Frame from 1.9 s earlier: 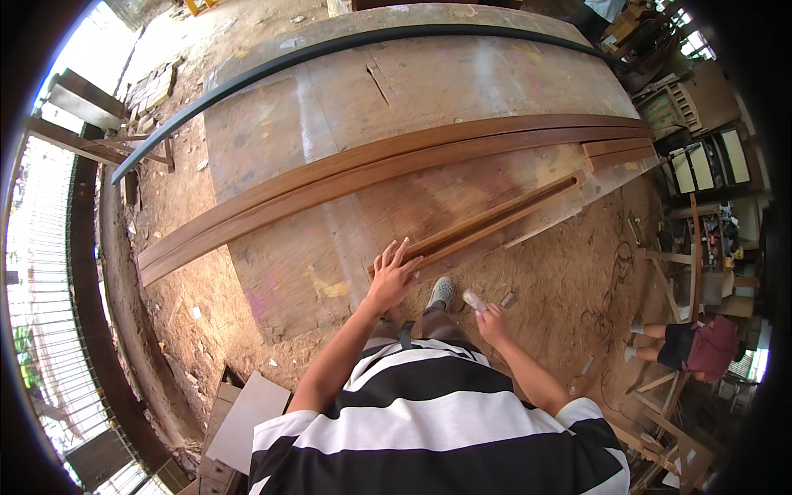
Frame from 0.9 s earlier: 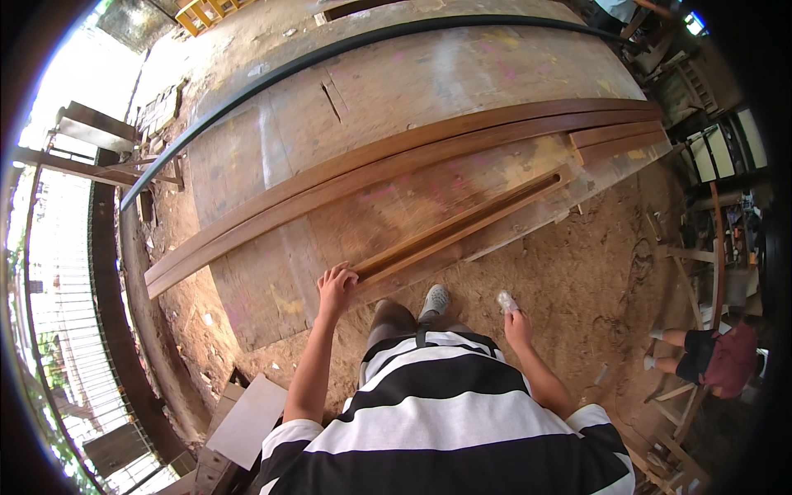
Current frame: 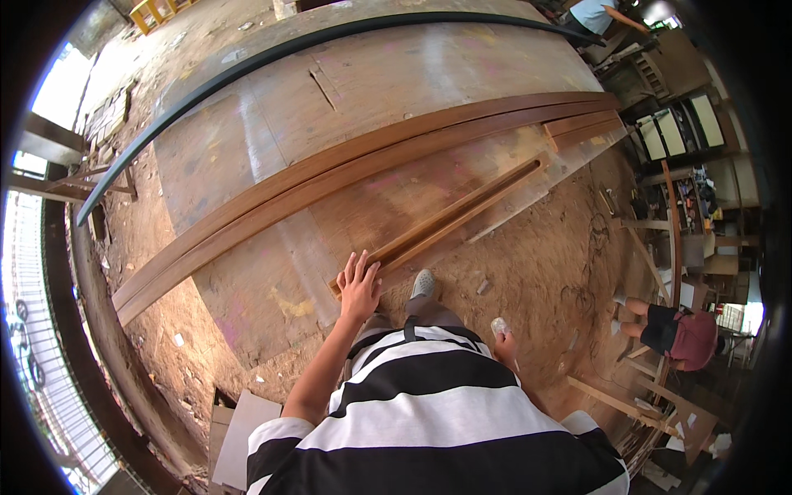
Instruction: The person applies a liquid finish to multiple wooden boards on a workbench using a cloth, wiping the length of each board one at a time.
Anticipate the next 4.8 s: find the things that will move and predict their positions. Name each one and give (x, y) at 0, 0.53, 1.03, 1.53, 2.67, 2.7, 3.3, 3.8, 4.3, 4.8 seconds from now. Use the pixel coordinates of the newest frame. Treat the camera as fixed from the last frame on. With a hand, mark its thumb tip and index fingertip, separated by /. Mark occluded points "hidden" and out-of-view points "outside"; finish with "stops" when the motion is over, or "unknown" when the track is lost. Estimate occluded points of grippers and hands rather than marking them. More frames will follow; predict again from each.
grooved light-brown wooden board: (448, 219) (446, 217) (449, 213) (425, 229) (423, 203) (422, 202) (426, 206) (439, 205) (414, 224) (403, 233)
folded whitish wiping pad: (499, 328) (506, 261) (529, 239) (528, 228) (508, 217) (511, 218) (524, 259) (533, 257) (542, 242) (535, 233)
left hand: (380, 284)/(378, 267) (402, 258)/(393, 230) (446, 231)/(438, 201) (413, 255)/(404, 229) (396, 225)/(392, 210) (395, 223)/(392, 209) (398, 238)/(389, 219) (433, 226)/(419, 201) (448, 216)/(437, 192) (381, 274)/(362, 253)
right hand: (497, 328)/(500, 331) (505, 267)/(509, 264) (528, 239)/(528, 237) (526, 228)/(526, 227) (508, 222)/(505, 225) (510, 223)/(506, 224) (524, 262)/(524, 260) (535, 257)/(535, 256) (543, 242)/(545, 240) (536, 234)/(538, 233)

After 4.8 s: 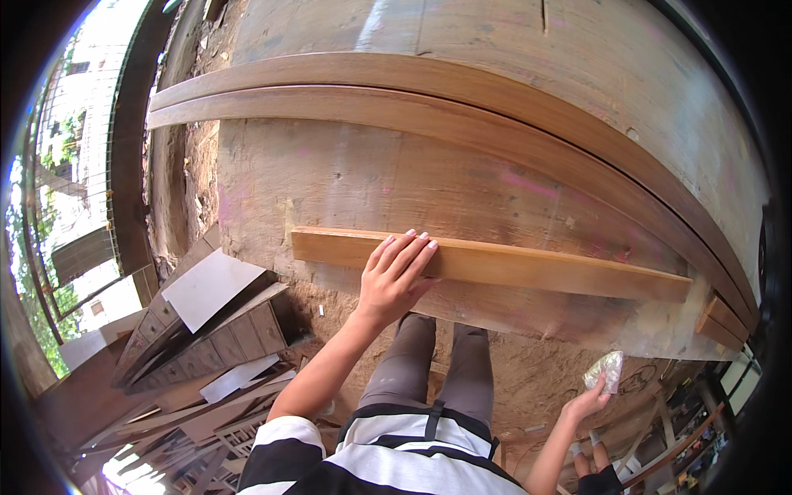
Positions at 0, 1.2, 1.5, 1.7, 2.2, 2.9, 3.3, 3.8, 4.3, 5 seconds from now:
grooved light-brown wooden board: (501, 265) (453, 259) (436, 260) (437, 259) (442, 260) (434, 256) (463, 261) (482, 263) (486, 261) (494, 261)
folded whitish wiping pad: (605, 371) (516, 278) (508, 238) (397, 226) (346, 237) (355, 229) (352, 236) (360, 231) (383, 232) (352, 231)
left hand: (435, 280)/(434, 244) (329, 265)/(314, 241) (329, 264)/(311, 233) (332, 263)/(309, 232) (336, 264)/(318, 245) (341, 266)/(323, 248) (338, 263)/(321, 246) (337, 259)/(320, 242) (337, 261)/(320, 242) (330, 258)/(314, 241)
right hand: (604, 376)/(607, 374) (508, 291)/(512, 280) (501, 256)/(502, 245) (409, 242)/(393, 221) (356, 250)/(339, 235) (366, 245)/(344, 230) (360, 257)/(340, 235) (357, 248)/(347, 227) (376, 252)/(365, 229) (351, 254)/(346, 233)

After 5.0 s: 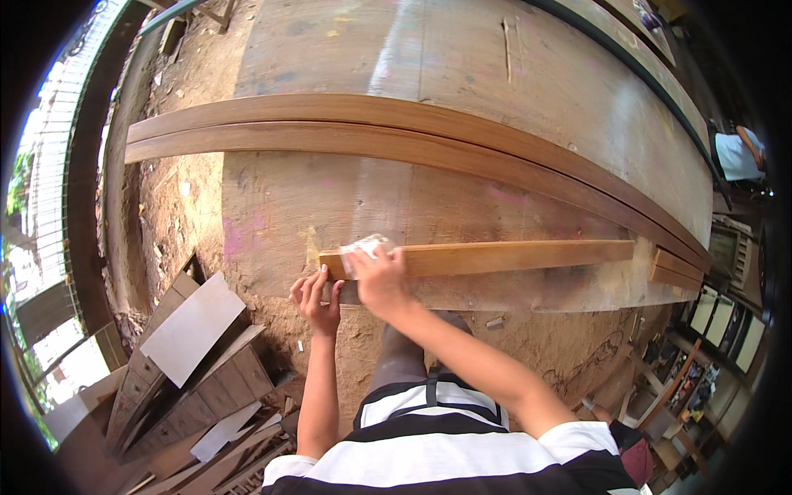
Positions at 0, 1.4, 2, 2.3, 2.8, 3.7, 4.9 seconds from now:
grooved light-brown wooden board: (483, 257) (482, 256) (484, 256) (481, 256) (480, 254) (495, 250) (488, 241)
folded whitish wiping pad: (364, 252) (504, 240) (493, 239) (487, 245) (456, 240) (469, 237) (498, 241)
left hand: (341, 282)/(327, 267) (329, 281)/(319, 267) (327, 282)/(318, 268) (326, 282)/(317, 268) (326, 282)/(317, 267) (325, 279)/(316, 264) (322, 270)/(297, 256)
right hand: (366, 272)/(358, 255) (495, 256)/(490, 240) (486, 256)/(482, 242) (487, 266)/(479, 247) (460, 261)/(449, 244) (471, 254)/(460, 237) (498, 258)/(499, 240)

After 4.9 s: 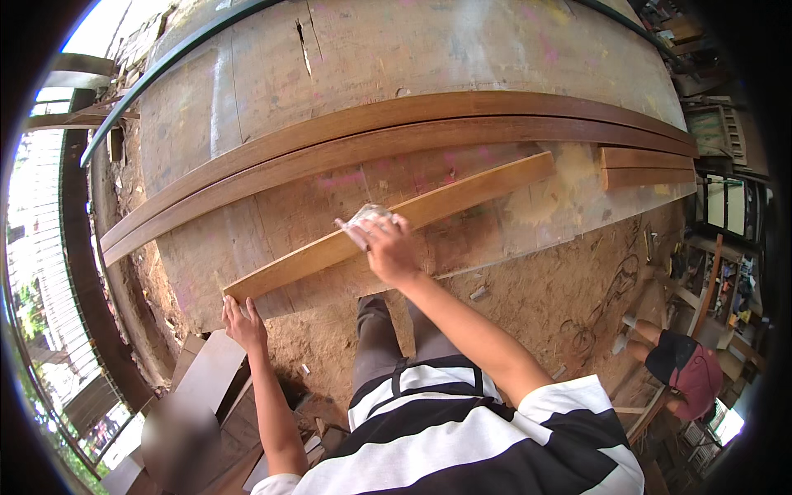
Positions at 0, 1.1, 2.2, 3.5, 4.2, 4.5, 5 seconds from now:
grooved light-brown wooden board: (396, 220) (392, 221) (395, 220) (398, 229) (419, 222) (420, 223) (429, 221)
folded whitish wiping pad: (364, 223) (423, 194) (464, 176) (503, 169) (456, 193) (547, 167) (548, 171)
left hand: (247, 301)/(228, 296) (247, 301)/(226, 300) (245, 301)/(223, 300) (245, 299)/(221, 299) (395, 236)/(393, 207) (444, 236)/(456, 212) (443, 240)/(455, 215)
right hand: (373, 239)/(364, 222) (428, 210)/(428, 193) (466, 194)/(467, 176) (507, 179)/(498, 170) (473, 195)/(455, 184) (547, 175)/(541, 163) (549, 179)/(541, 168)

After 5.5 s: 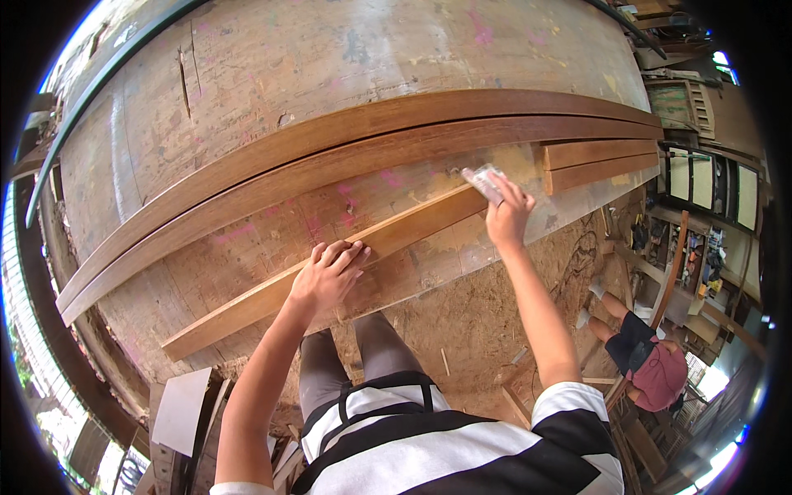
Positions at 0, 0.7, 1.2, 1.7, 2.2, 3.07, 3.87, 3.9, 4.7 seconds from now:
grooved light-brown wooden board: (340, 256) (339, 256) (341, 255) (327, 263) (307, 274) (277, 289) (275, 292) (275, 292) (264, 296)
folded whitish wiping pad: (486, 182) (456, 180) (453, 179) (525, 179) (528, 249) (236, 309) (190, 340) (184, 343) (333, 268)
left hand: (356, 275)/(366, 249) (354, 274)/(364, 248) (353, 271)/(363, 247) (361, 265)/(364, 236) (329, 279)/(310, 249) (210, 349)/(183, 344) (209, 376)/(191, 368) (208, 378)/(191, 370) (235, 324)/(201, 315)
right hand: (486, 194)/(475, 177) (461, 194)/(458, 177) (455, 190)/(454, 175) (525, 197)/(526, 186) (525, 260)/(524, 259) (251, 327)/(230, 310) (219, 344)/(196, 337) (213, 348)/(190, 342) (334, 289)/(338, 263)

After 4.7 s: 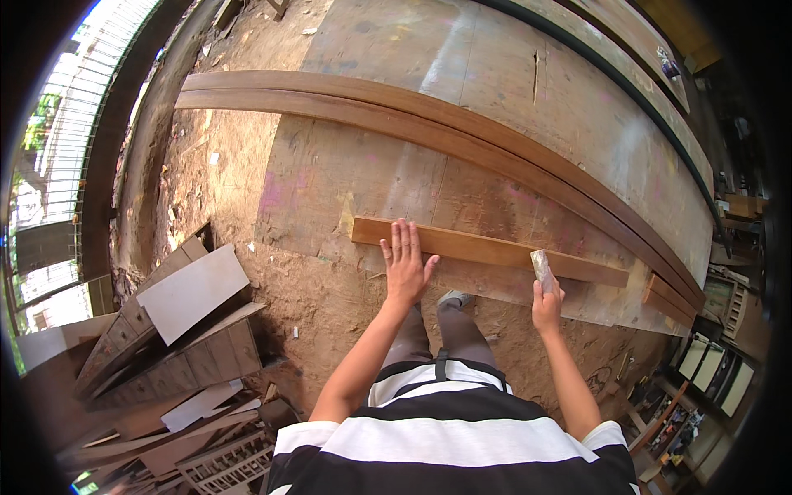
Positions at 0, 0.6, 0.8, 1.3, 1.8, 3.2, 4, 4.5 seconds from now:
grooved light-brown wooden board: (499, 252) (507, 254) (507, 254) (524, 259) (533, 255) (527, 248) (533, 251) (527, 246)
folded whitish wiping pad: (542, 269) (386, 235) (361, 226) (612, 330) (501, 243) (531, 260) (583, 337) (503, 420)
left hand: (436, 255)/(410, 223) (346, 270)/(327, 252) (342, 283)/(323, 267) (397, 237)/(401, 215) (436, 238)/(438, 211) (411, 228)/(388, 200) (521, 267)/(521, 232) (580, 285)/(598, 261)
right hand: (537, 282)/(543, 268) (398, 260)/(388, 241) (370, 252)/(361, 229) (598, 316)/(598, 320) (496, 259)/(501, 236) (528, 271)/(542, 252) (582, 345)/(582, 341) (508, 416)/(506, 415)

